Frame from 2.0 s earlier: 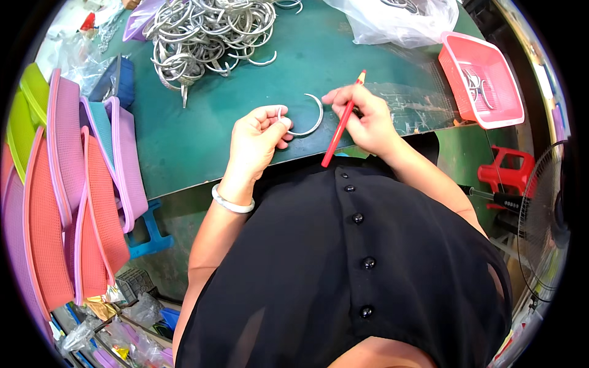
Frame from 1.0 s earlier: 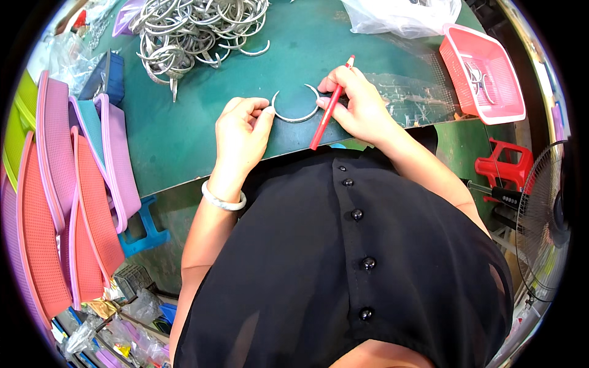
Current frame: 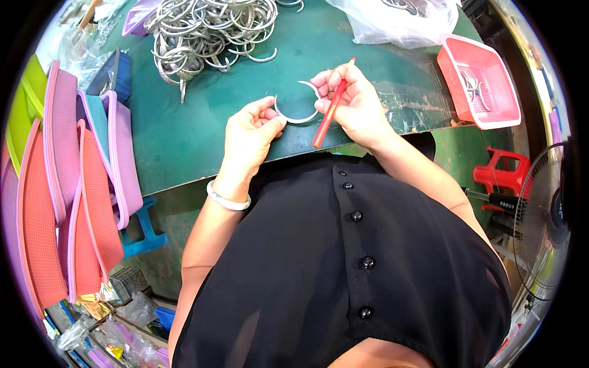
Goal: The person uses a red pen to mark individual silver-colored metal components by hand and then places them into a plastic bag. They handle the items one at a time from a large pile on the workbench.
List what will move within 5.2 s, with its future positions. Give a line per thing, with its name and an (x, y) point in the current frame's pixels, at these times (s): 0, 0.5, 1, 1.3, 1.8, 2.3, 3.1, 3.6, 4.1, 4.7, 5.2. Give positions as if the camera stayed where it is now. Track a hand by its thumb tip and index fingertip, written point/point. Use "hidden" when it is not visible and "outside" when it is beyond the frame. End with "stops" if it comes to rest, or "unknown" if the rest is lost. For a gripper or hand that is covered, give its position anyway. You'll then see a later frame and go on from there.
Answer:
red marking pen: (333, 104) (362, 110) (369, 116) (363, 125) (357, 121) (362, 118) (372, 91) (377, 91) (359, 98) outside outside
silver C-shaped metal piece: (299, 119) (315, 101) (317, 109) (309, 119) (307, 114) (311, 102) (310, 111) (314, 96) (301, 83) hidden hidden
left hand: (281, 118)/(274, 99) (289, 120)/(290, 105) (288, 119)/(283, 93) (284, 108)/(285, 94) (294, 111)/(295, 95) (289, 121)/(291, 114) (292, 115)/(289, 92) (295, 115)/(302, 114) (286, 108)/(294, 117) (282, 108)/(295, 103) (281, 111)/(295, 103)
right hand: (318, 105)/(332, 87) (338, 101)/(351, 88) (342, 103)/(352, 94) (332, 113)/(343, 100) (322, 110)/(334, 95) (336, 105)/(332, 89) (341, 86)/(337, 80) (343, 77)/(338, 76) (337, 83)/(334, 69) outside outside

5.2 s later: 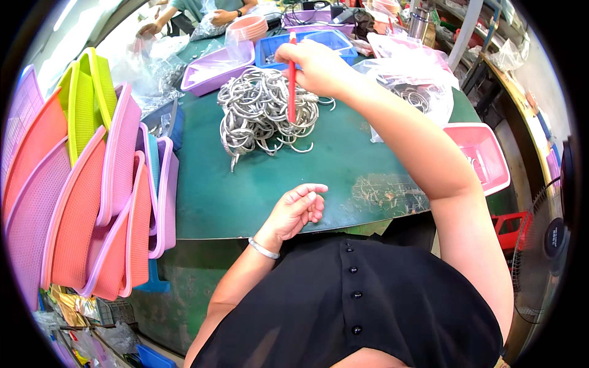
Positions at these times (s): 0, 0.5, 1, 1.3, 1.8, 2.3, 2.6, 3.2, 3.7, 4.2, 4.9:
red marking pen: (292, 79) (262, 83) (263, 78) (263, 76) (308, 106) (323, 121) (337, 134) (350, 124) (372, 139) (398, 150) (369, 188)
silver C-shaped metal piece: hidden hidden hidden hidden hidden hidden hidden hidden (358, 118) (382, 122) (356, 175)
tangled pile of silver metal pieces: (267, 110) (267, 110) (270, 108) (268, 110) (269, 120) (278, 122) (282, 124) (289, 126) (296, 127) stops
left hand: (314, 194)/(325, 189) (317, 195)/(329, 192) (322, 198)/(333, 194) (325, 200)/(335, 196) (321, 200)/(332, 194) (268, 188)/(264, 179) (273, 187)/(258, 174) (272, 187)/(262, 173) (274, 191)/(267, 177) (289, 194)/(286, 184) (349, 184)/(350, 174)
right hand: (286, 73)/(282, 61) (266, 68)/(257, 67) (263, 65)/(254, 66) (265, 63)/(255, 65) (307, 92)/(295, 86) (326, 110)/(314, 102) (332, 122)/(330, 115) (345, 112)/(346, 109) (373, 123)/(371, 117) (389, 139)/(387, 134) (367, 179)/(366, 171)

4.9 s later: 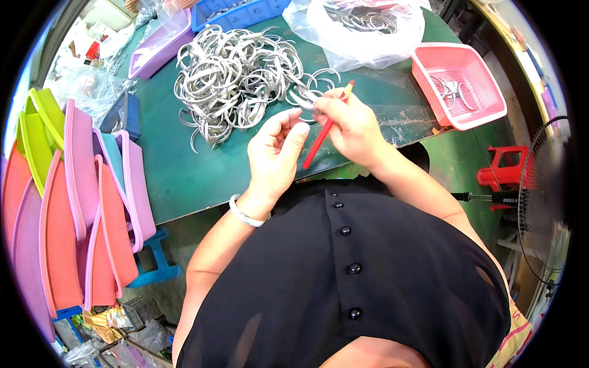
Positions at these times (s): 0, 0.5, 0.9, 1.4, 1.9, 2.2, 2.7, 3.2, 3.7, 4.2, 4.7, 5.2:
red marking pen: (328, 126) (344, 125) (342, 129) (335, 138) (326, 155) (335, 145) (338, 141) (332, 146) (329, 147) (329, 148) (340, 147) (339, 145)
silver C-shaped metal piece: (308, 114) (296, 126) (298, 134) (299, 134) (294, 139) (298, 132) (311, 127) (314, 125) (308, 120) (300, 137) (320, 127) (316, 135)
left hand: (300, 125)/(301, 114) (270, 122)/(280, 121) (269, 129)/(281, 124) (276, 131)/(285, 119) (279, 129)/(286, 119) (273, 135)/(275, 118) (287, 143)/(292, 128) (297, 143)/(301, 124) (302, 136)/(307, 117) (290, 126)/(292, 111) (310, 149)/(319, 130) (312, 157)/(321, 138)
right hand: (324, 116)/(319, 107) (333, 112)/(330, 92) (323, 113)/(316, 98) (320, 123)/(316, 102) (313, 145)/(303, 121) (322, 138)/(320, 106) (323, 130)/(319, 98) (317, 130)/(311, 103) (313, 136)/(307, 110) (312, 138)/(303, 116) (319, 128)/(309, 113) (321, 126)/(311, 114)

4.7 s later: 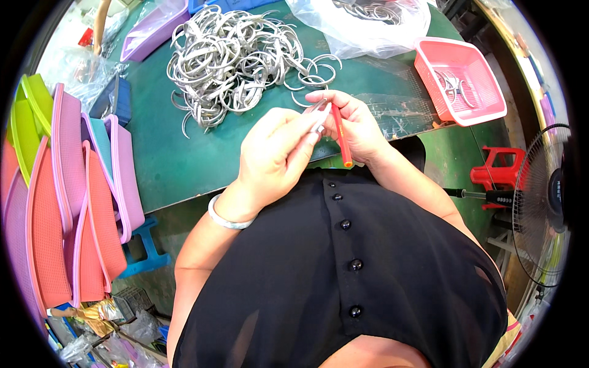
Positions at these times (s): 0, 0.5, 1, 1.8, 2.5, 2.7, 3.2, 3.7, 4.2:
red marking pen: (341, 134) (339, 133) (332, 143) (317, 154) (323, 140) (327, 133) (331, 133) (337, 138) (333, 139)
silver C-shaped metal piece: (321, 112) (317, 120) (288, 138) (293, 122) (287, 133) (290, 133) (301, 131) (309, 131) (298, 132)
left hand: (311, 135)/(322, 115) (312, 143)/(323, 124) (281, 134)/(282, 122) (292, 126)/(293, 117) (284, 125)/(287, 117) (284, 130)/(287, 123) (287, 145)/(290, 135) (296, 161)/(305, 148) (281, 143)/(284, 128)
right hand: (319, 114)/(309, 98) (321, 112)/(311, 100) (326, 129)/(319, 126) (314, 150)/(311, 144) (324, 133)/(319, 130) (324, 125)/(323, 121) (315, 123)/(323, 113) (319, 127)/(327, 117) (316, 127)/(323, 119)

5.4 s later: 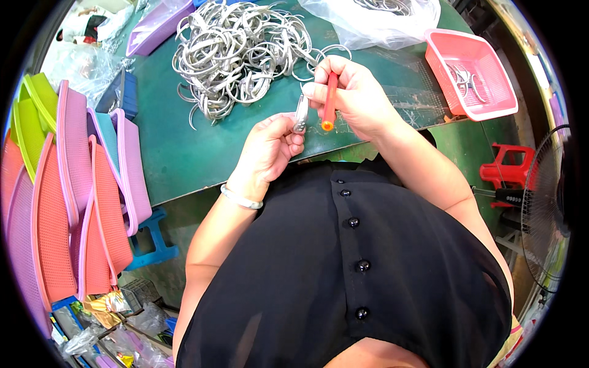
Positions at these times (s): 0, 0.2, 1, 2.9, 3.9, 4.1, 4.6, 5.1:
red marking pen: (330, 99) (324, 93) (340, 125) (372, 50) (342, 71) (331, 77) (352, 127) (345, 120)
silver C-shaped metal piece: (301, 114) (291, 117) (283, 125) hidden hidden hidden hidden hidden
silver C-shaped metal piece: hidden hidden hidden (341, 50) (298, 76) (296, 91) (299, 107) (300, 114)
left hand: (293, 119)/(302, 117) (299, 117)/(306, 117) (301, 112)/(311, 114) (291, 125)/(302, 122) (286, 81)/(285, 64) (289, 89)/(296, 87) (270, 91)/(282, 91) (269, 99)/(282, 95)
right hand: (306, 88)/(319, 85) (302, 83)/(315, 83) (323, 115)/(328, 108) (369, 39)/(370, 36) (336, 59)/(338, 56) (330, 62)/(328, 58) (333, 105)/(325, 91) (329, 102)/(324, 88)

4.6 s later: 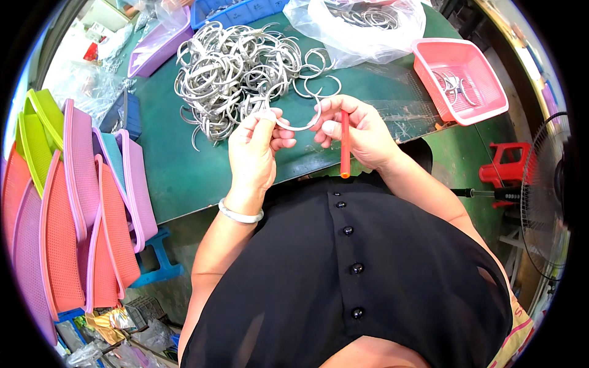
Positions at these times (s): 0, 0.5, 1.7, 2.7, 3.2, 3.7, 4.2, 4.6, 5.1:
red marking pen: (345, 143) (338, 136) (333, 140) (346, 140) (346, 141) (342, 123) (341, 133) (346, 137) (342, 133)
silver C-shaped metal piece: (295, 127) (296, 133) (304, 143) (312, 127) (320, 135) (303, 135) (304, 118) (305, 115) (309, 116)
left hand: (268, 113)/(279, 112) (267, 120)/(279, 116) (284, 133)/(299, 135) (297, 152)/(298, 138) (306, 155)/(306, 141) (273, 122)/(282, 119) (275, 128)/(283, 122) (283, 137)/(263, 105) (283, 136)/(271, 110)
right hand: (327, 123)/(319, 110) (323, 121)/(318, 107) (322, 126)/(310, 102) (333, 125)/(328, 97) (331, 127)/(323, 99) (330, 119)/(322, 105) (332, 126)/(326, 103) (337, 127)/(331, 102) (336, 123)/(330, 98)

